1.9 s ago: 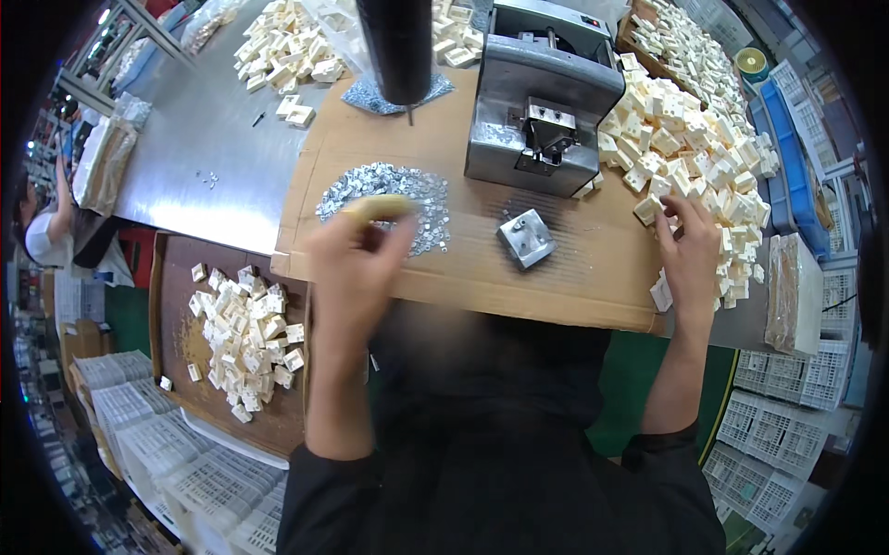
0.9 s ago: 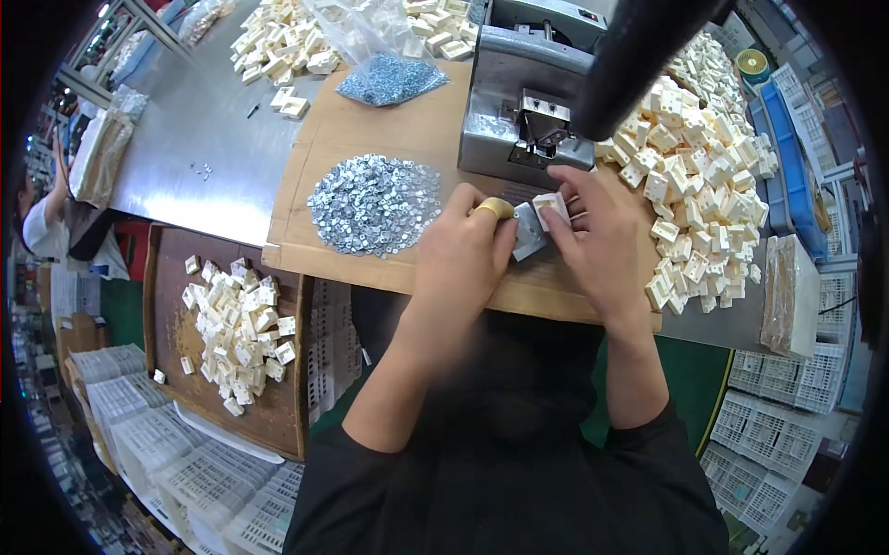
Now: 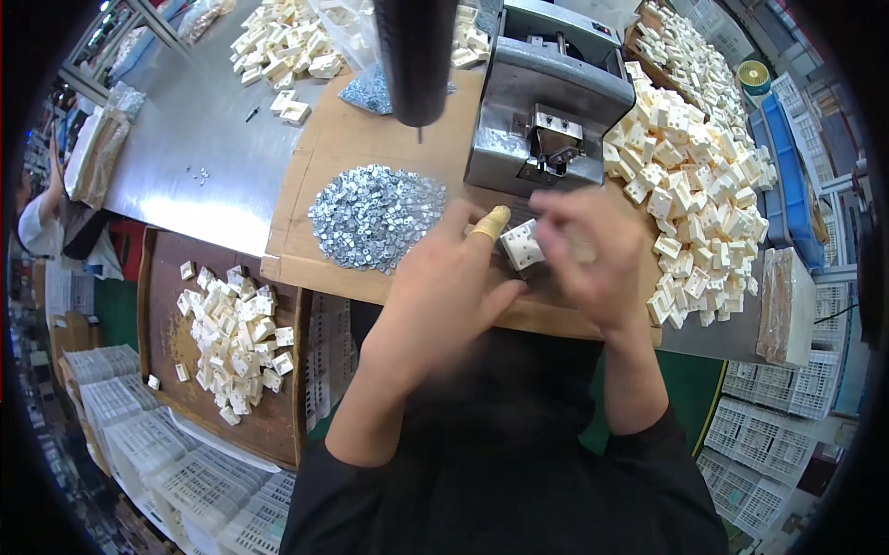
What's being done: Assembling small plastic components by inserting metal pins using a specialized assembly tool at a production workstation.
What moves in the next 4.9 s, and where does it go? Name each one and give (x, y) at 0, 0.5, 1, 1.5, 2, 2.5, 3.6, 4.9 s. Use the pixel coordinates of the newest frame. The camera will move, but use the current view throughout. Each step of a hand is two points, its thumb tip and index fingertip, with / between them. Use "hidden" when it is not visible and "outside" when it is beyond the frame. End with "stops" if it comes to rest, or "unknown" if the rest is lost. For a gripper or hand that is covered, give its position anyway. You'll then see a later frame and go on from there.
black electric screwdriver: (415, 49) (505, 25) (696, 85) (704, 129) (716, 190) (700, 186) (690, 140) (658, 115)
left hand: (511, 279)/(498, 218) (511, 276)/(506, 208) (520, 271)/(504, 208) (516, 266)/(503, 212) (520, 260)/(512, 216) (516, 262)/(509, 216) (527, 261)/(492, 234) (530, 258)/(498, 247)
right hand: (529, 237)/(532, 205) outside (754, 102)/(672, 14) (774, 166)/(687, 35) (786, 262)/(743, 88) (757, 254)/(712, 88) (717, 188)/(636, 57) (686, 182)/(592, 64)

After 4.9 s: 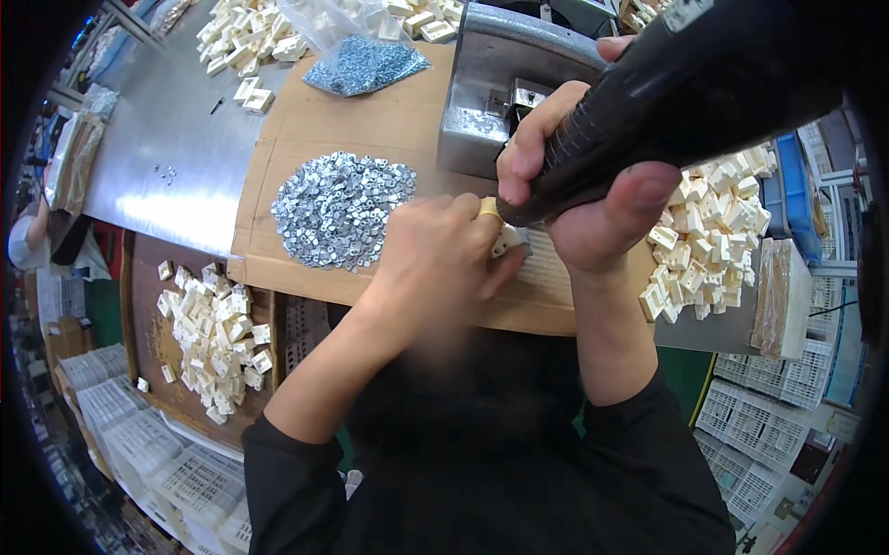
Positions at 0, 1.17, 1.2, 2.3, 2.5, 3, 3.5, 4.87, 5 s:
black electric screwdriver: (660, 97) (627, 34) (627, 34) (627, 34) (627, 34) (627, 34) (627, 34) (704, 55) (706, 60)
cream plastic housing: (504, 241) (198, 365) (198, 367) hidden hidden hidden hidden hidden hidden
cream plastic housing: hidden (658, 187) (656, 187) (585, 274) (574, 251) (523, 206) (554, 220) (498, 229) (508, 230)
left hand: (513, 251)/(477, 239) (205, 351)/(188, 353) (209, 348)/(194, 349) (408, 230)/(408, 216) (453, 226)/(452, 214) (485, 225)/(484, 212) (487, 217)/(485, 204) (510, 248)/(497, 199) (515, 248)/(499, 206)
right hand: (707, 191)/(586, 34) (655, 196)/(658, 170) (654, 196)/(658, 172) (575, 283)/(592, 255) (567, 256)/(574, 236) (526, 211)/(532, 198) (545, 216)/(544, 192) outside outside

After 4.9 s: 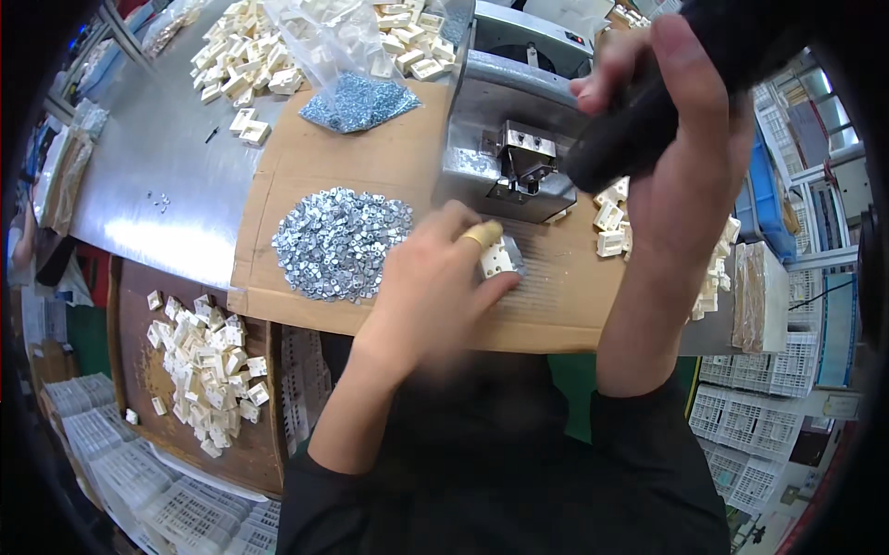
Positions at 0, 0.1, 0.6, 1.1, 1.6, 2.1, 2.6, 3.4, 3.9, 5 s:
black electric screwdriver: (681, 90) (682, 94) (699, 128) (642, 100) (663, 151) (628, 130) (561, 116) (517, 0) stops
cream plastic housing: (496, 258) (504, 259) (499, 260) (497, 260) (495, 257) (501, 265) (498, 266) (466, 258) hidden hidden
cream plastic housing: hidden hidden hidden hidden hidden hidden hidden hidden (666, 284) (649, 279)
left hand: (507, 275)/(494, 231) (511, 275)/(496, 236) (508, 276)/(491, 240) (506, 276)/(489, 235) (504, 275)/(483, 232) (503, 278)/(470, 254) (507, 275)/(475, 271) (472, 267)/(446, 255) (196, 351)/(181, 366) (406, 243)/(401, 240)
right hand: (683, 44)/(658, 29) (727, 50)/(658, 14) (757, 165)/(682, 52) (707, 127)/(615, 74) (704, 217)/(572, 169) (644, 180)/(538, 159) (527, 163)/(553, 65) (689, 271)/(686, 148) (663, 279)/(668, 293) (642, 283)/(659, 271)

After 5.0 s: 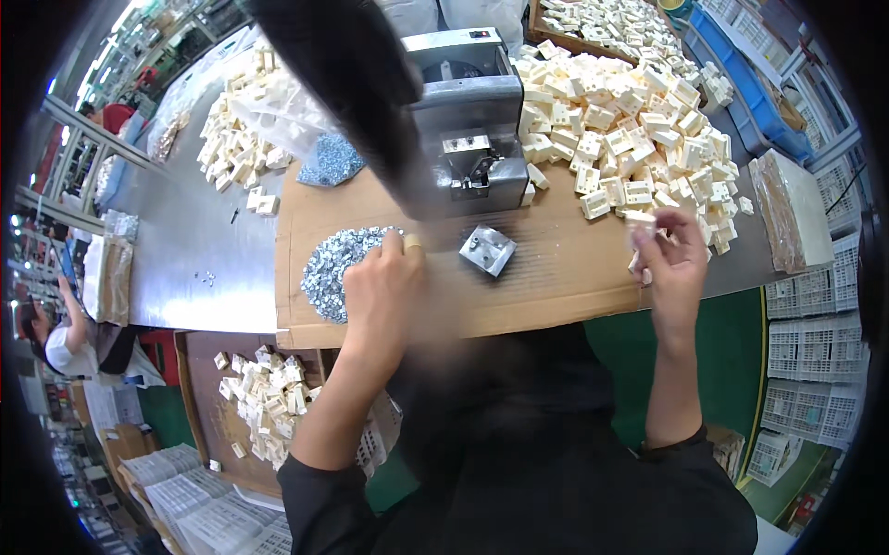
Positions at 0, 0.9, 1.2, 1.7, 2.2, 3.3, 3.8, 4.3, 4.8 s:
black electric screwdriver: (347, 76) (347, 76) (347, 76) (347, 76) (347, 76) (294, 87) (552, 28) (560, 44) (530, 56)
cream plastic housing: (640, 225) (498, 245) (496, 228) (496, 233) (494, 237) (490, 252) stops
left hand: (408, 262)/(403, 261) (461, 246)/(457, 238) (461, 244)/(457, 238) (473, 245)/(465, 238) (474, 249)/(466, 241) (503, 280)/(468, 228) (500, 265)/(471, 234) stops
right hand: (634, 231)/(649, 214) (497, 245)/(498, 228) (492, 230)/(493, 212) (502, 243)/(498, 219) (501, 249)/(497, 225) (265, 175)/(306, 35) (589, 10)/(486, 54) (603, 45)/(495, 72) (546, 66)/(472, 91)

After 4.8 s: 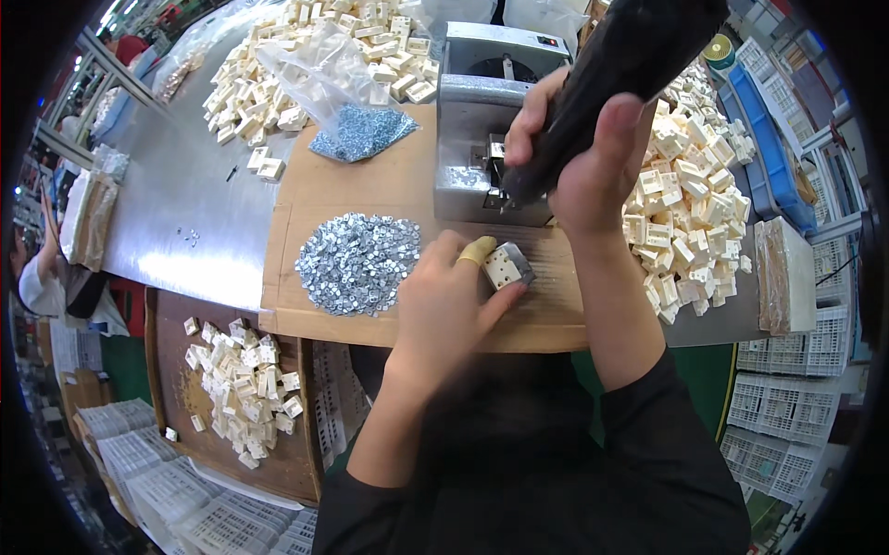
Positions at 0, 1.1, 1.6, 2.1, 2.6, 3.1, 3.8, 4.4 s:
black electric screwdriver: (611, 83) (600, 134) (527, 127) (514, 98) (663, 79) stops
cream plastic housing: (501, 268) (506, 273) (506, 274) (508, 271) (272, 377) hidden hidden hidden
cream plastic housing: hidden hidden hidden hidden (615, 239) (614, 236) (603, 238) (528, 240)
left hand: (514, 284)/(487, 244) (513, 284)/(478, 271) (517, 280)/(483, 283) (520, 275)/(489, 280) (291, 378)/(269, 380) (389, 282)/(386, 261) (432, 256)/(425, 251) (493, 258)/(491, 249)
right hand: (660, 111)/(546, 101) (601, 190)/(531, 112) (491, 174)/(505, 96) (515, 170)/(527, 90) (622, 240)/(613, 215) (621, 252)/(621, 232) (607, 255)/(616, 245) (531, 258)/(541, 250)

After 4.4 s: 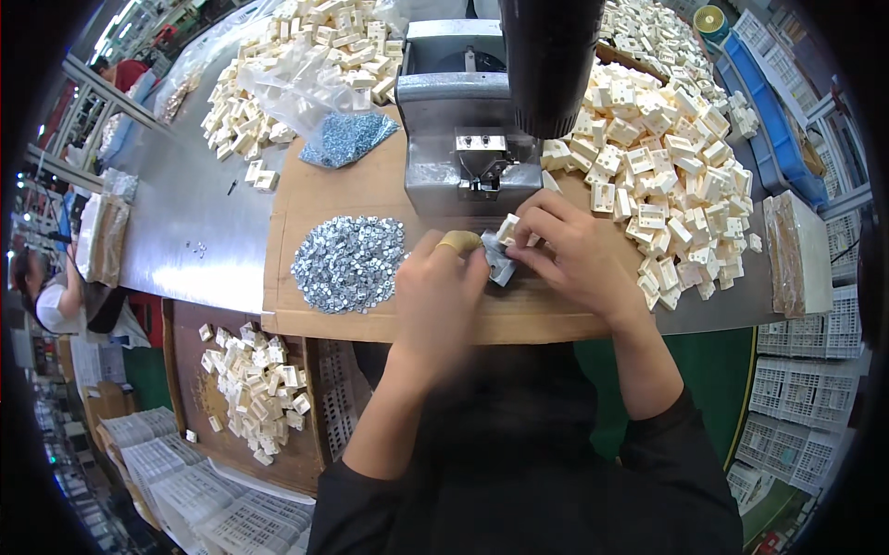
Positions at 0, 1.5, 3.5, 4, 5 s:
black electric screwdriver: (551, 62) (551, 62) (640, 122) (619, 114) (548, 100)
cream plastic housing: (510, 230) (488, 253) (488, 260) (487, 261) (505, 257)
left hand: (478, 251)/(474, 242) (472, 280)/(460, 245) (499, 275)/(472, 238) (497, 274)/(468, 246) (515, 260)/(480, 266)
right hand: (514, 248)/(524, 239) (494, 276)/(486, 251) (655, 136)/(567, 21) (611, 156)/(538, 53) (510, 142)/(462, 78)

